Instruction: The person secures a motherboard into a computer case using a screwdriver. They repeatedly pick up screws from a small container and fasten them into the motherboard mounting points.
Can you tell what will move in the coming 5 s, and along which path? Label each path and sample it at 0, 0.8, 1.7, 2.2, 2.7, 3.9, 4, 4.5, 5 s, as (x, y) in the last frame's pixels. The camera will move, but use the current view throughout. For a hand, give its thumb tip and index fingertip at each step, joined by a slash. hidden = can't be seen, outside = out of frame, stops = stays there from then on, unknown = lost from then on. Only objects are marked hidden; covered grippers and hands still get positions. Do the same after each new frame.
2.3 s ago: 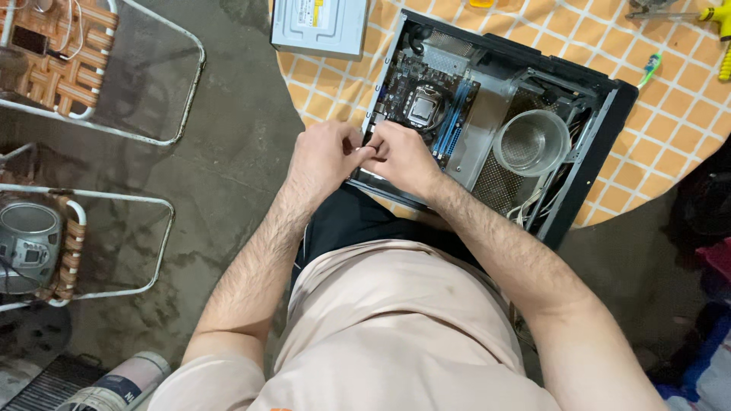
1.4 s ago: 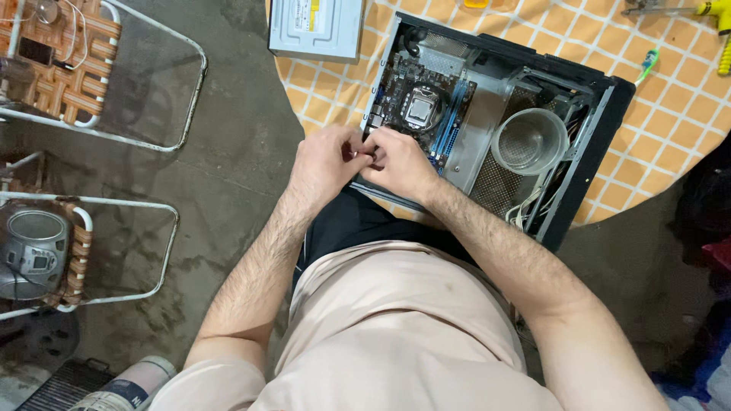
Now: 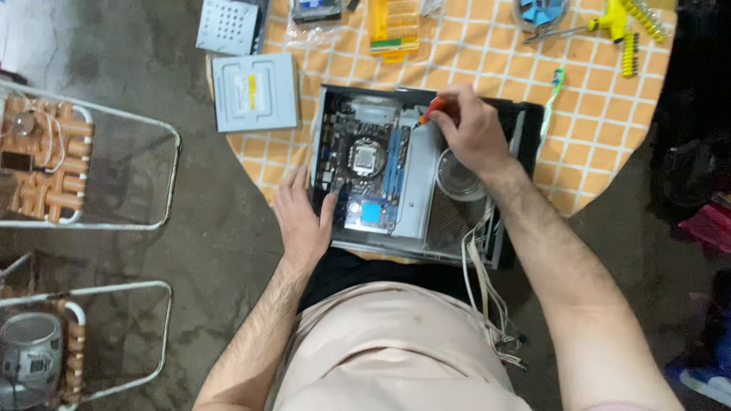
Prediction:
red and orange screwdriver: (429, 113) (419, 118) (409, 119) (408, 119) (372, 109) (344, 117) stops
left hand: (333, 195)/(308, 169) (341, 195)/(308, 168) (342, 196)/(310, 170) (340, 194)/(309, 167) (339, 194)/(308, 167) (321, 144)/(303, 110) (323, 122)/(316, 81) (334, 114)/(333, 97) (336, 111)/(332, 95)
right hand: (429, 114)/(437, 97) (415, 121)/(421, 114) (408, 117)/(414, 120) (414, 115)/(417, 119) (379, 107)/(377, 106) (353, 115)/(352, 118) (350, 117)/(354, 119) (357, 114)/(366, 116) (351, 113)/(360, 117)

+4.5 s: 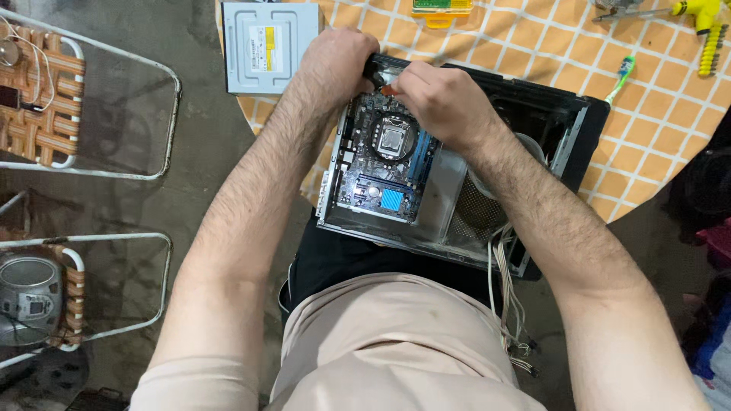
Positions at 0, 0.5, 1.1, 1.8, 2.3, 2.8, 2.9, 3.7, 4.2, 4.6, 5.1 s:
red and orange screwdriver: (388, 90) (384, 90) (381, 90) (377, 90) (376, 90) (377, 89) (377, 89) (385, 88) (456, 169) (448, 199) (436, 197)
left hand: (362, 82)/(363, 61) (365, 79)/(362, 59) (366, 79)/(364, 60) (373, 78)/(365, 60) (367, 74)/(364, 63) (369, 76)/(368, 64) (365, 76)/(367, 64) (369, 80)/(366, 63) (410, 246)/(401, 230) (415, 255)/(418, 231) (415, 248)/(423, 223)
right hand: (394, 90)/(405, 93) (388, 89)/(399, 94) (389, 86)/(402, 93) (382, 87)/(385, 90) (381, 84)/(394, 87) (377, 86)/(386, 86) (374, 83)/(389, 84) (389, 88)/(400, 86) (469, 175)/(466, 164) (461, 200)/(462, 189) (441, 197)/(440, 194)

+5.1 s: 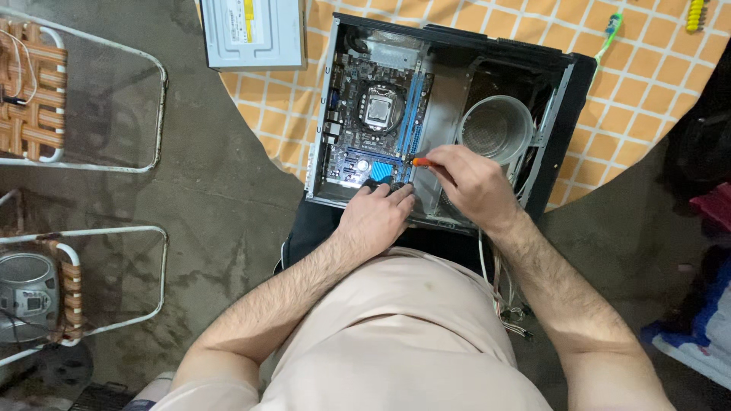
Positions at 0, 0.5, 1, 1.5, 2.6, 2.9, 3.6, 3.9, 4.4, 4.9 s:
red and orange screwdriver: (423, 162) (423, 162) (410, 168) hidden (407, 191) (357, 176) (325, 170) hidden hidden hidden
left hand: (406, 220)/(413, 195) (404, 218)/(412, 195) (405, 222)/(413, 193) (403, 218)/(414, 192) (378, 222)/(373, 207) (337, 220)/(326, 223) (333, 205)/(315, 193) (333, 205)/(315, 194) (309, 180)/(307, 171) (308, 183)/(308, 171)
right hand: (427, 162)/(426, 158) (428, 164)/(427, 159) (420, 168)/(410, 173) (418, 165)/(414, 168) (417, 195)/(408, 191) (362, 178)/(353, 173) (327, 174)/(326, 171) (320, 176)/(323, 174) (314, 179)/(319, 179) (314, 173)/(326, 168)

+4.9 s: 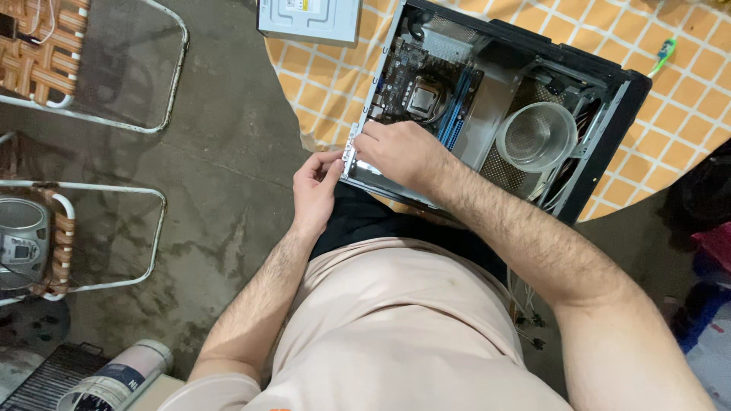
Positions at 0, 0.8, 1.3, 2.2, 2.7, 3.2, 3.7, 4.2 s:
red and orange screwdriver: hidden (496, 149) (422, 137) hidden hidden hidden hidden (401, 146)
left hand: (342, 162)/(344, 150) (341, 164)/(342, 153) (353, 155)/(350, 151) stops
right hand: (355, 152)/(366, 149) (521, 118)/(493, 132) (416, 143)/(412, 132) (367, 130)/(371, 127) (365, 130)/(370, 129) (367, 129)/(362, 129) (363, 129)/(363, 129) (409, 144)/(397, 144)

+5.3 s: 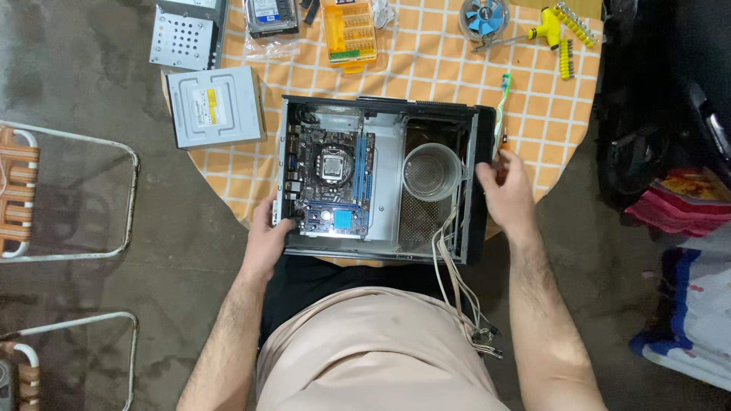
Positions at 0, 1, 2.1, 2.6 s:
clear round plastic container: (432, 171) (423, 173) (427, 46) (427, 46)
right hand: (480, 161)/(501, 157) (423, 202)/(425, 203) (453, 105)/(472, 79) (468, 171)/(502, 138)

